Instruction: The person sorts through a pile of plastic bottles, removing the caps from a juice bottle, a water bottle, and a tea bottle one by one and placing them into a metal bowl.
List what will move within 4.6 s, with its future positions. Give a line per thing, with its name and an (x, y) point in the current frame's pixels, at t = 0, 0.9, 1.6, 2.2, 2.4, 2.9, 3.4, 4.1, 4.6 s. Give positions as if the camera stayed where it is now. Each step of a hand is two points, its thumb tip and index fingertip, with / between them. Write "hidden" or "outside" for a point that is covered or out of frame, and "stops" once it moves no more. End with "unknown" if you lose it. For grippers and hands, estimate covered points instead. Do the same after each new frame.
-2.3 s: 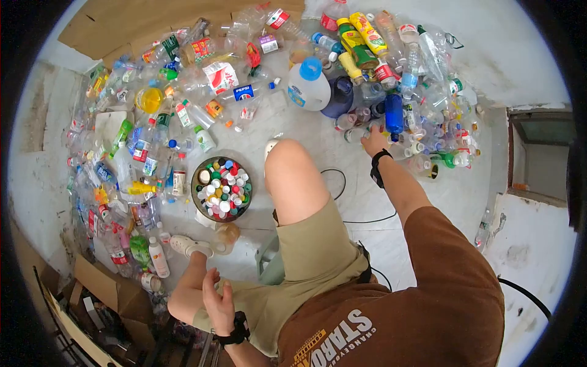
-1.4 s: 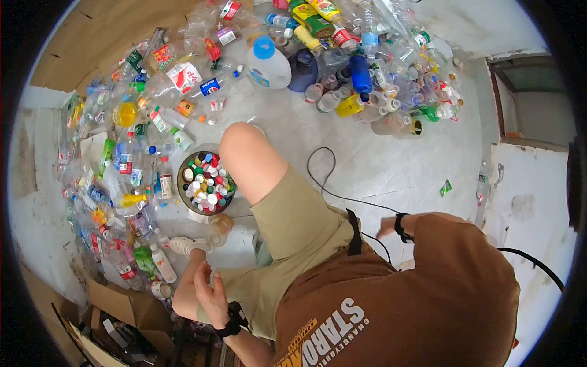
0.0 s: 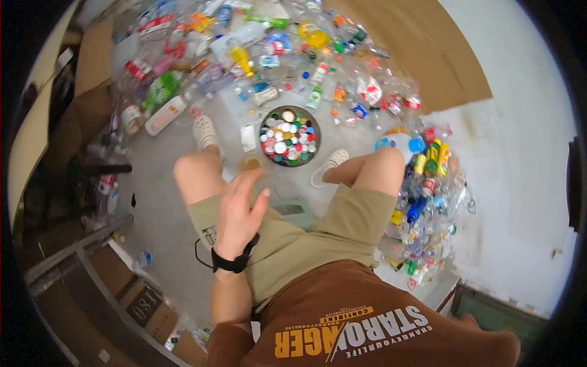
white NFC orange juice bottle: (166, 116) (166, 116) (167, 114) (167, 115) (181, 86) (271, 85) (301, 119) (288, 130) (288, 131)
white juice bottle cap: (188, 96) (188, 96) (187, 96) (184, 93) (187, 64) (204, 37) (238, 97) (247, 103) hidden
left hand: (263, 191)/(261, 172) (171, 141)/(170, 131) (175, 115)/(170, 98) (177, 112)/(167, 98) (192, 85)/(178, 72) (301, 67)/(262, 47) (245, 87)/(230, 66) (246, 99)/(237, 78) (225, 99)/(223, 124)
right hand: (397, 313)/(400, 308) (252, 135)/(243, 126) (280, 110)/(277, 107) (280, 106)/(277, 105) (284, 90)/(279, 90) (329, 89)/(291, 97) (355, 149)/(334, 99) (336, 116)/(305, 124) (339, 113)/(316, 110)

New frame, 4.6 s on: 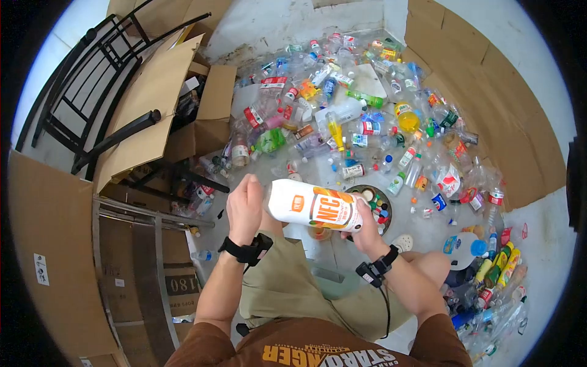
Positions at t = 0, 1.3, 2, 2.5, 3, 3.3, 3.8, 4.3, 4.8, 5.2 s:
white NFC orange juice bottle: (313, 206) (316, 212) (320, 213) (316, 206) (319, 212) (319, 221) (317, 209) (319, 214) (316, 220) (321, 211)
left hand: (253, 175)/(256, 189) (261, 187)/(266, 205) (266, 181)/(265, 192) (257, 182)/(255, 191) (259, 184)/(260, 196) (264, 191)/(263, 199) (252, 189)/(259, 201) (265, 190)/(263, 200) (267, 197)/(264, 200) (257, 191)/(263, 199)
right hand: (360, 201)/(348, 196) (347, 224)/(361, 195) (358, 204)/(337, 215) (356, 207)/(347, 193) (357, 200)/(337, 205) (353, 205)/(332, 216) (349, 220)/(360, 189) (353, 202)/(335, 215) (349, 207)/(328, 220) (361, 205)/(354, 197)

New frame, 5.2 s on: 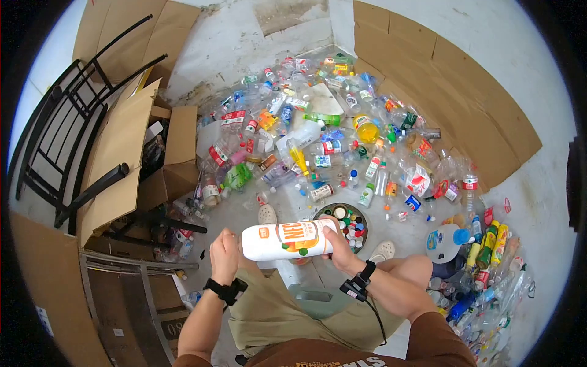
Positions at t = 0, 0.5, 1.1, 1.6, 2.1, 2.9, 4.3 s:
white NFC orange juice bottle: (287, 240) (287, 254) (285, 239) (287, 255) (286, 246) (279, 239) (277, 248)
left hand: (226, 231)/(233, 237) (221, 231)/(227, 233) (217, 227)/(224, 229) (229, 239)/(231, 238) (225, 232)/(230, 239) (211, 231)/(220, 235) (224, 241)/(220, 237)
right hand: (326, 227)/(319, 221) (322, 221)/(301, 236) (323, 231)/(316, 219) (318, 229)/(299, 245) (320, 228)/(305, 235) (315, 245)/(314, 217) (325, 227)/(299, 242)

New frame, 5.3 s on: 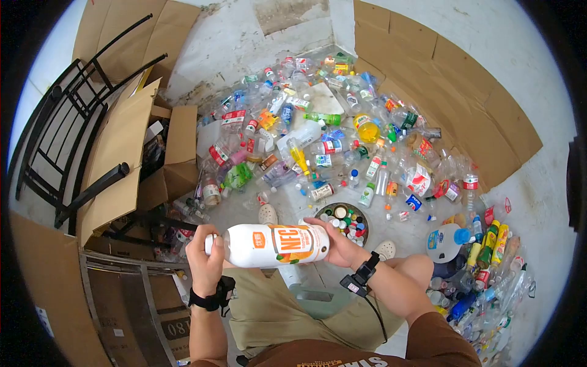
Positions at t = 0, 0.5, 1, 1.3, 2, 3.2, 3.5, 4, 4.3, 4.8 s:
white NFC orange juice bottle: (276, 245) (274, 239) (276, 241) (278, 247) (273, 241) (274, 249) (272, 244) (279, 246) (288, 238) (324, 249)
white juice bottle cap: (210, 244) (204, 241) (208, 242) (213, 245) (203, 240) (207, 247) (204, 241) (213, 243) (217, 244) (224, 245)
left hand: (220, 239)/(216, 234) (213, 235)/(212, 232) (218, 236)/(216, 233) (222, 238)/(219, 235) (211, 236)/(214, 235) (216, 241)/(215, 237) (215, 237)/(214, 234) (223, 236)/(221, 233) (209, 228)/(222, 232) (228, 241)/(236, 242)
right hand: (329, 220)/(306, 221) (332, 231)/(310, 213) (331, 228)/(307, 219) (322, 233)/(301, 238) (325, 245)/(308, 217) (322, 225)/(302, 230) (321, 243)/(306, 224) (320, 230)/(299, 233) (328, 223)/(307, 220) (342, 218)/(309, 219)

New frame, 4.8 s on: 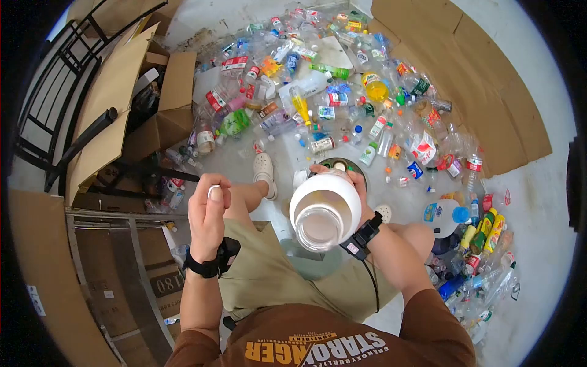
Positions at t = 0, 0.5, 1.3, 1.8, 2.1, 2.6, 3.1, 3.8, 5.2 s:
white NFC orange juice bottle: (326, 204) (329, 222) (321, 192) (323, 214) (325, 218) (323, 216) (319, 215) (290, 211) hidden
white juice bottle cap: (214, 191) (223, 191) (217, 194) (206, 206) (193, 208) (187, 210) (184, 214) (167, 233) (164, 238)
left hand: (218, 186)/(228, 187) (228, 186)/(237, 187) (221, 189)/(228, 192) (209, 202)/(218, 205) (194, 204)/(205, 206) (188, 205)/(199, 207) (185, 211)/(195, 213) (166, 230)/(178, 229) (164, 236)/(174, 236)
right hand: (349, 170)/(311, 168) (353, 175)/(311, 172) (357, 172)/(329, 169) (352, 212)/(346, 208) (351, 215)/(347, 212) (346, 213)/(346, 212) (339, 212)/(344, 211) (301, 221)/(307, 195) unknown

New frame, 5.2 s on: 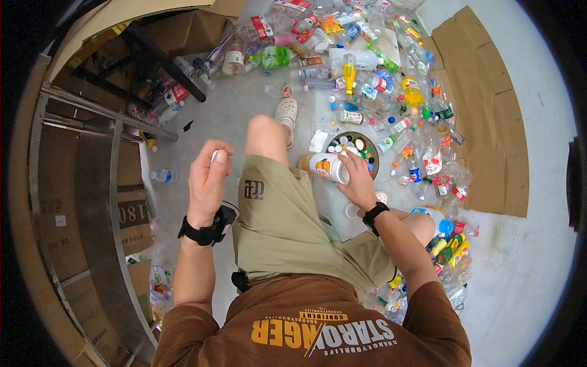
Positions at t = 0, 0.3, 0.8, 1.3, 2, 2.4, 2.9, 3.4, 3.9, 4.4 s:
white NFC orange juice bottle: hidden (329, 169) (333, 169) (335, 171) (337, 172) (343, 173) (394, 162) (430, 205) (435, 237) (399, 219)
white juice bottle cap: (216, 155) (238, 162) (262, 172) (266, 170) (267, 167) (271, 167) (299, 162) (340, 172) (386, 170) hidden
left hand: (222, 151)/(230, 156) (246, 158)/(252, 163) (271, 167)/(275, 173) (276, 166)/(279, 171) (277, 164)/(278, 168) (279, 164)/(283, 168) (309, 158)/(312, 166) (348, 157)/(357, 160) (369, 149)/(375, 161) (381, 246)/(391, 208)

